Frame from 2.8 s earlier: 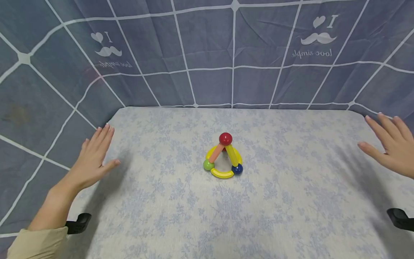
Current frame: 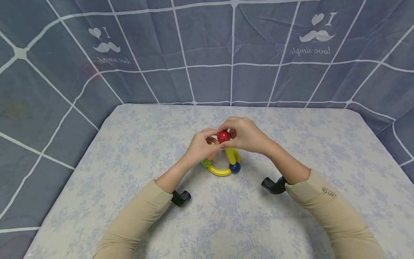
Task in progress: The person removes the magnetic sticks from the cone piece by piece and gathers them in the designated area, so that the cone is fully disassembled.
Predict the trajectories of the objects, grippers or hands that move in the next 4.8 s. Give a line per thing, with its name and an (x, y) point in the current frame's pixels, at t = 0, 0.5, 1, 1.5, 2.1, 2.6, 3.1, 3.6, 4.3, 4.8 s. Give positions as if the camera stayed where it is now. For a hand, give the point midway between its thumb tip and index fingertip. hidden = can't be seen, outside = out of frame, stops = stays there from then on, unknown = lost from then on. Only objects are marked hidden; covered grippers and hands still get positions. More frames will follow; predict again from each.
red magnetic ball: (223, 137) (223, 138) (223, 137) (221, 136) (221, 136) (229, 125) (240, 121) (256, 122) (263, 125) (261, 125)
salmon pink magnetic stick: (212, 155) (212, 154) (215, 145) hidden hidden (218, 144) stops
right hand: (217, 142) (216, 142) (217, 141) (216, 140) (217, 137) (225, 124) (236, 120) (251, 121) (259, 123) (257, 124)

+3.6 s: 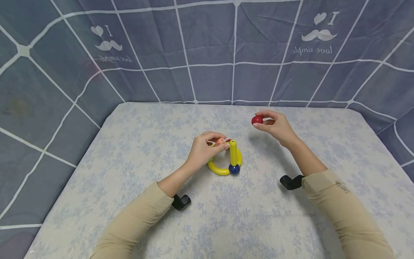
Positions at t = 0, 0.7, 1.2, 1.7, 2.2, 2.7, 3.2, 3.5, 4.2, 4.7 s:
left hand: (225, 142) (225, 142) (225, 142) (224, 142) (221, 143) (215, 154) stops
right hand: (253, 120) (260, 122) (259, 123) (260, 121) (260, 121) (244, 146) (232, 158) stops

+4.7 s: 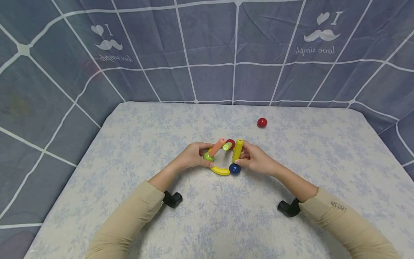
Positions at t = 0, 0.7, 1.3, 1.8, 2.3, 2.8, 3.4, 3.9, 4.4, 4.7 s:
straight yellow magnetic stick: (237, 151) (240, 147) (261, 128) (274, 123) (279, 120) (275, 120) (274, 121) stops
right hand: (233, 157) (236, 153) (257, 135) (272, 128) (276, 124) stops

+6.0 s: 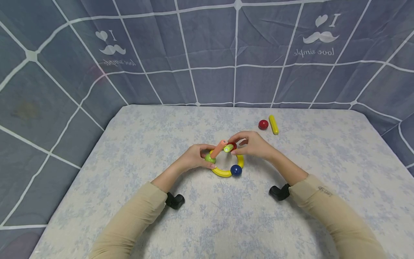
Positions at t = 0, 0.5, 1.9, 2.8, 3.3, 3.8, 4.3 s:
light green magnetic stick: (228, 148) (228, 148) (234, 130) (234, 128) (235, 128) (236, 126) (239, 123)
right hand: (228, 148) (226, 149) (230, 136) (230, 133) (231, 132) (233, 131) (237, 126)

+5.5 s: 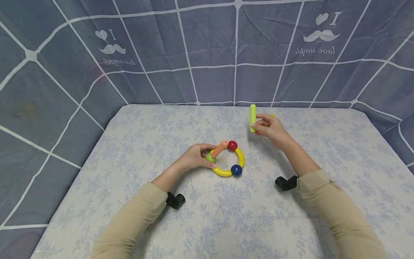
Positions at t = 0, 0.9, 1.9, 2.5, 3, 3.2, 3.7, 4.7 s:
light green magnetic stick: (253, 118) (274, 113) (288, 119) (282, 123) stops
right hand: (251, 120) (271, 116) (286, 120) (283, 124) (282, 124) (283, 123) (282, 119) (218, 151)

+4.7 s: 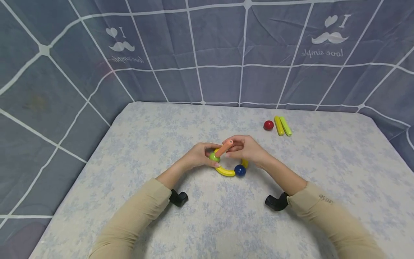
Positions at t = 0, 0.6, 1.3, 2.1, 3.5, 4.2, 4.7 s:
salmon pink magnetic stick: (224, 148) (223, 146) (221, 142) (228, 138) (271, 124) (293, 124) (299, 126)
right hand: (223, 150) (217, 151) (216, 145) (225, 139) (268, 124) (292, 124) (298, 125)

